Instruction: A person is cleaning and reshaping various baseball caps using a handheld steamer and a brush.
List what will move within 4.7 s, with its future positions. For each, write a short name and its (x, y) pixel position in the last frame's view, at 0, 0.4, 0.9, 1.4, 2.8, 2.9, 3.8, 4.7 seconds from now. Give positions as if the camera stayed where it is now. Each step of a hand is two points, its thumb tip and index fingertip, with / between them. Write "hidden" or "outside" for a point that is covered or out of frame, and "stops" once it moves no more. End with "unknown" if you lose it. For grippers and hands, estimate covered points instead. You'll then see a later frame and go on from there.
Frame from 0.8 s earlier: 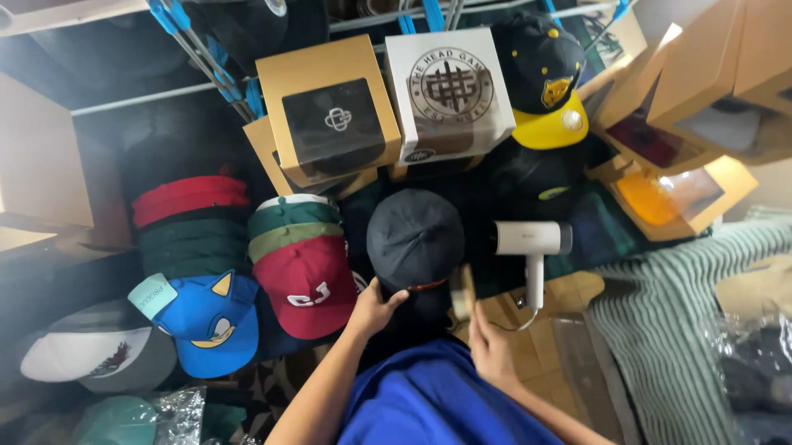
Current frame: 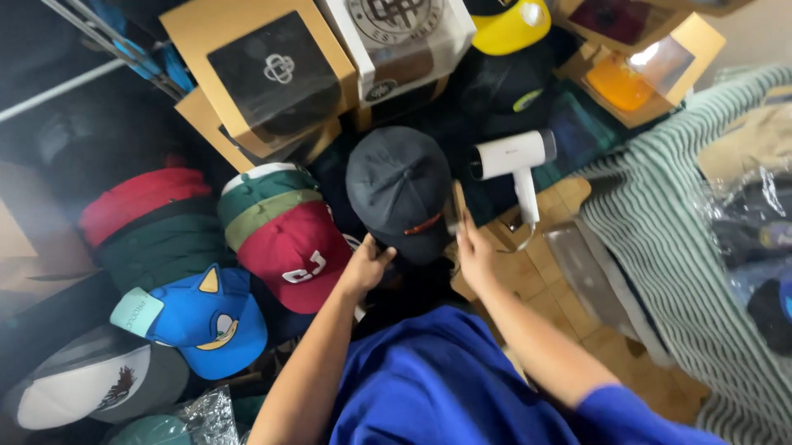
dark gray cap with orange logo: (400, 192) (402, 193) (402, 194) (400, 191) (405, 187) (406, 183) (410, 181) (445, 239)
wooden brush: (459, 206) (411, 286) (462, 221) (396, 226) (462, 183) stops
left hand: (397, 247)/(388, 227) (398, 253)/(399, 240) (388, 253)/(393, 254) (387, 253)/(394, 255) (363, 221)/(349, 206) (363, 220)/(349, 203) (378, 221)/(337, 181) (408, 264)/(399, 257)
right hand: (461, 230)/(467, 212) (430, 308)/(419, 292) (465, 249)/(465, 247) (425, 238)/(443, 240) (453, 176)/(449, 162) (452, 169)/(445, 153) (459, 168)/(443, 133) (484, 195)/(473, 188)

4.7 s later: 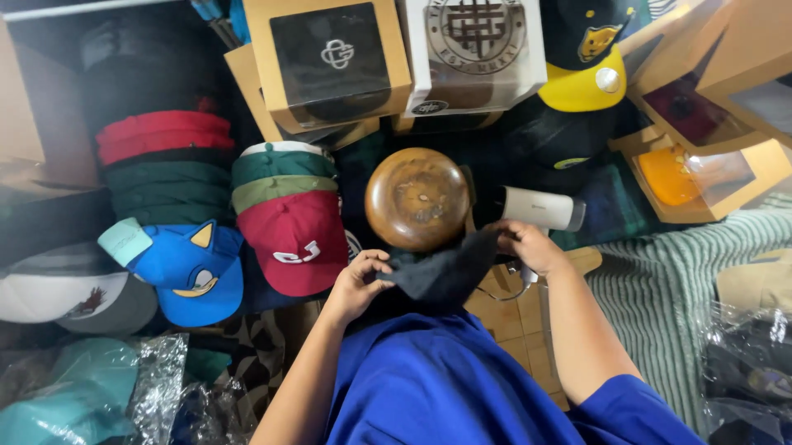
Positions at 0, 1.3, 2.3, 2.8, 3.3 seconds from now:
dark gray cap with orange logo: (439, 274) (417, 240) (648, 52) (610, 38) (610, 36)
left hand: (395, 284)/(390, 273) (364, 223)/(366, 221) (613, 117)/(591, 84) (567, 117)/(545, 90) (406, 194)/(393, 164)
right hand: (493, 241)/(485, 230) (472, 208)/(471, 205) (667, 87)/(673, 71) (609, 85)/(625, 66) (538, 182)/(535, 161)

